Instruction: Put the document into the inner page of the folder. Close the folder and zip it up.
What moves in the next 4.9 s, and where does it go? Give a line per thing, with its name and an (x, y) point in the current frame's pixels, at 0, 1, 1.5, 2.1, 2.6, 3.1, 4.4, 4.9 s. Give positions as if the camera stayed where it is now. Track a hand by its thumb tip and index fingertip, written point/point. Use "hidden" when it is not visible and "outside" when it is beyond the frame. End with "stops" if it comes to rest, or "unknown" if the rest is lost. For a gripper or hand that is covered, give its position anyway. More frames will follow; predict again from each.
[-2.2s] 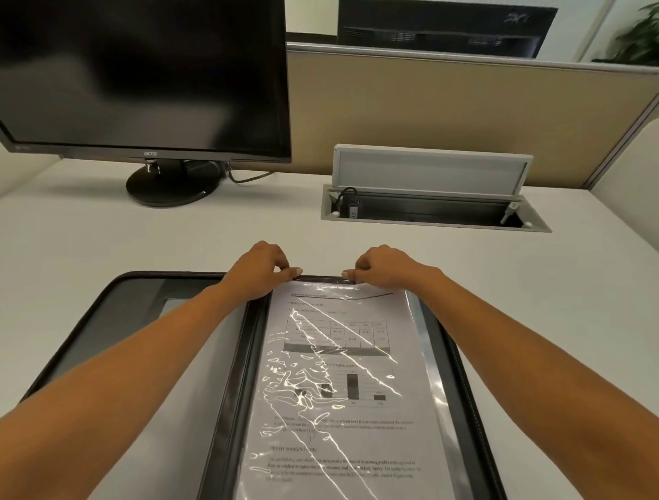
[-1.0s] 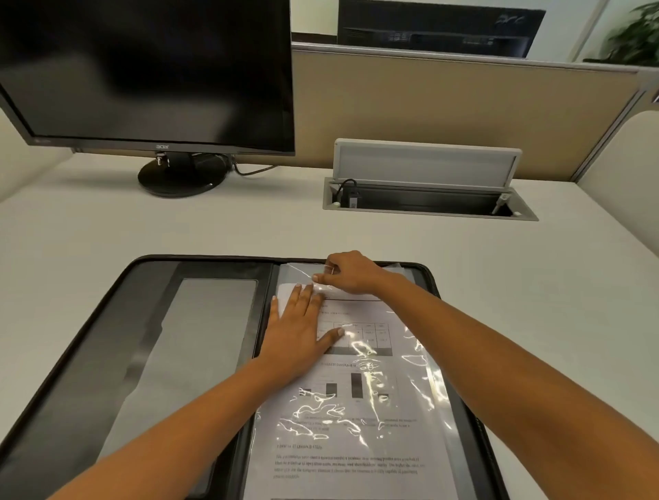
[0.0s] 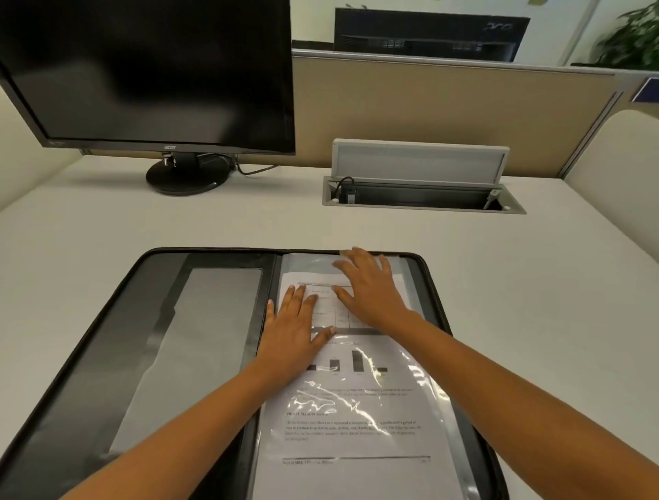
blue and black zippered folder: (259, 361) (259, 361) (259, 361) (269, 335) (272, 389) (389, 316) (370, 287) (368, 288)
printed paper document: (352, 373) (357, 319) (357, 319) (357, 319) (357, 319) (357, 319) hidden hidden
left hand: (332, 322)/(314, 287) (331, 309)/(313, 276) (168, 311)/(119, 307) (137, 271)/(110, 282) (185, 127)/(205, 160) (361, 311)/(360, 290) (338, 304)/(340, 285) (281, 339)/(284, 336)
right hand: (333, 283)/(333, 256) (371, 339)/(385, 308) (371, 341)/(386, 311) (369, 340)/(388, 306) (293, 258)/(306, 223) (460, 262)/(434, 269) (417, 315)/(444, 297) (402, 331)/(406, 318)

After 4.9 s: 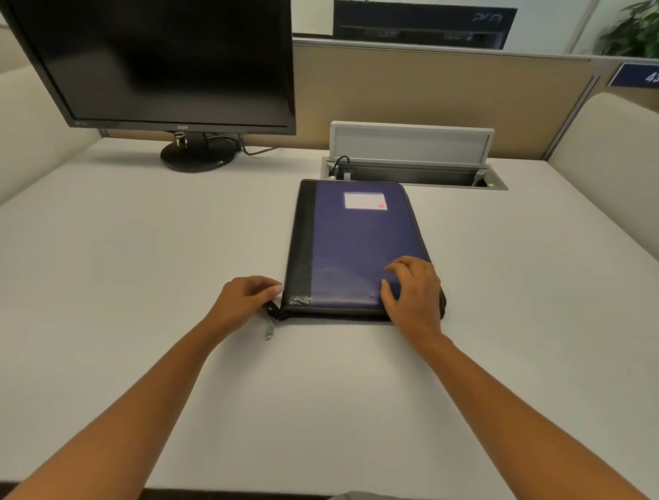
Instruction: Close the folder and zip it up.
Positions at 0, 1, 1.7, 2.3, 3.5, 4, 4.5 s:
left hand: (280, 285)/(283, 285) (274, 323)/(275, 328) (262, 317)/(264, 315) (261, 316)/(263, 315) (303, 299)/(298, 287) (402, 319)/(397, 283) (392, 316)/(391, 284)
right hand: (386, 282)/(390, 272) (273, 329)/(284, 334) (296, 314)/(297, 330) (343, 315)/(342, 336) (443, 314)/(445, 323) (427, 324)/(433, 338) (412, 320)/(412, 330)

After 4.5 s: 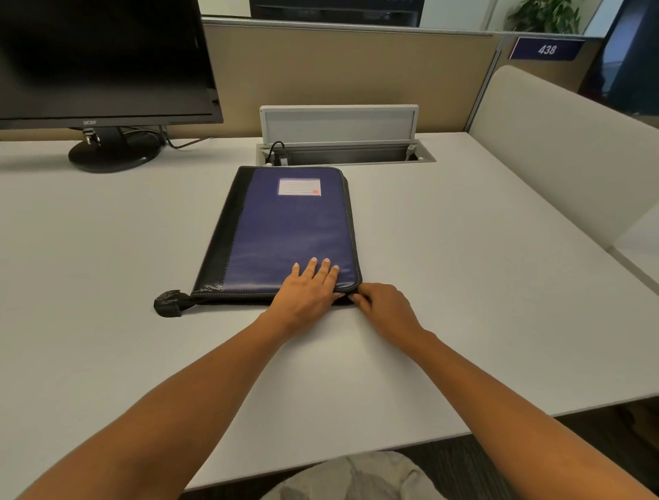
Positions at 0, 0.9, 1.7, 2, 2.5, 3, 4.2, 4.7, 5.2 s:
blue and black zippered folder: (286, 231) (272, 228) (261, 223) (247, 216) (228, 210) (226, 215) (219, 221) (220, 232) (218, 242)
left hand: (337, 291)/(334, 261) (327, 293)/(317, 263) (305, 269)/(289, 256) (276, 250)/(263, 249) (236, 238)/(232, 232) (226, 253)/(218, 244) (223, 244)/(219, 229) (211, 280)/(203, 260) (257, 247)/(244, 232)
right hand: (355, 291)/(357, 301) (348, 278)/(346, 282) (320, 271)/(318, 269) (295, 252)/(291, 249) (289, 205)/(288, 201) (278, 217)/(277, 216) (284, 214)/(283, 219) (298, 218)/(296, 220) (287, 237)/(284, 237)

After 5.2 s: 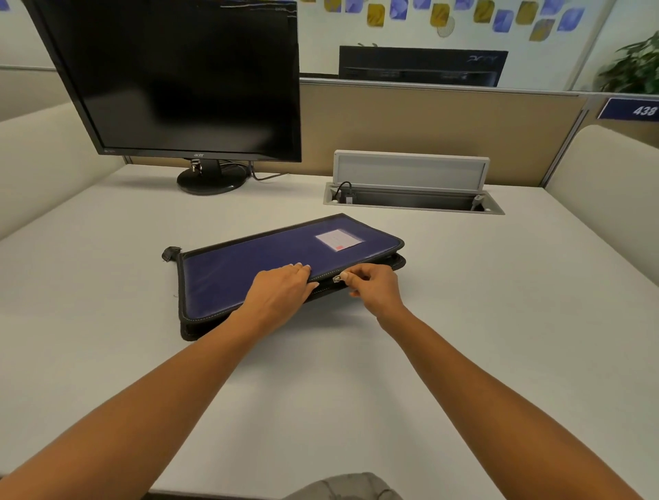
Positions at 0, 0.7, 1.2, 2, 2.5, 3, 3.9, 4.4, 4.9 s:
blue and black zippered folder: (283, 266) (270, 273) (254, 274) (233, 270) (223, 265) (235, 247) (229, 240) (229, 234) (228, 234)
left hand: (317, 276)/(306, 261) (282, 312)/(281, 292) (348, 280)/(342, 255) (333, 267)/(320, 264) (313, 258)/(303, 256) (280, 262)/(279, 236) (276, 233)/(267, 229) (271, 220)/(263, 218) (267, 222)/(261, 219)
right hand: (344, 271)/(342, 271) (398, 269)/(396, 271) (380, 276)/(377, 277) (362, 260)/(358, 263) (346, 247)/(346, 251) (338, 216)/(334, 217) (341, 194)/(340, 197) (338, 180)/(339, 183) (331, 190)/(330, 193)

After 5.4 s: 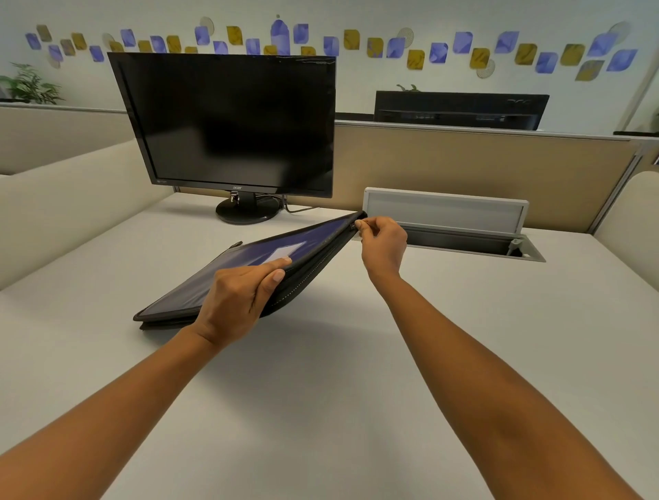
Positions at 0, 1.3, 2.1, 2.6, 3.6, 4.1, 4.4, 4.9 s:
blue and black zippered folder: (249, 268) (253, 270) (278, 280) (297, 298) (349, 338) (345, 327) (345, 334) (348, 337)
left hand: (282, 263)/(282, 256) (286, 268)/(284, 261) (355, 281)/(344, 274) (426, 308)/(412, 311) (306, 284)/(305, 297) (288, 290)/(280, 294) (292, 304)/(290, 306) (313, 312)/(292, 292)
right hand: (361, 220)/(363, 221) (368, 218)/(372, 224) (292, 330)/(304, 301) (342, 333)/(347, 328) (446, 282)/(428, 291) (396, 312)/(405, 304) (399, 321)/(411, 311) (400, 324)/(415, 311)

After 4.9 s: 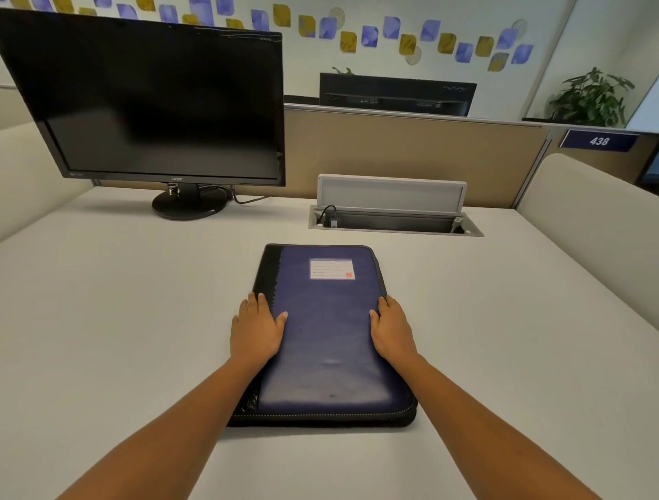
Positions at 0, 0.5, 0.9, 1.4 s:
left hand: (284, 308)/(259, 289) (301, 325)/(277, 297) (303, 318)/(281, 291) (306, 319)/(291, 294)
right hand: (372, 309)/(383, 294) (326, 329)/(344, 304) (326, 322)/(344, 299) (327, 319)/(343, 297)

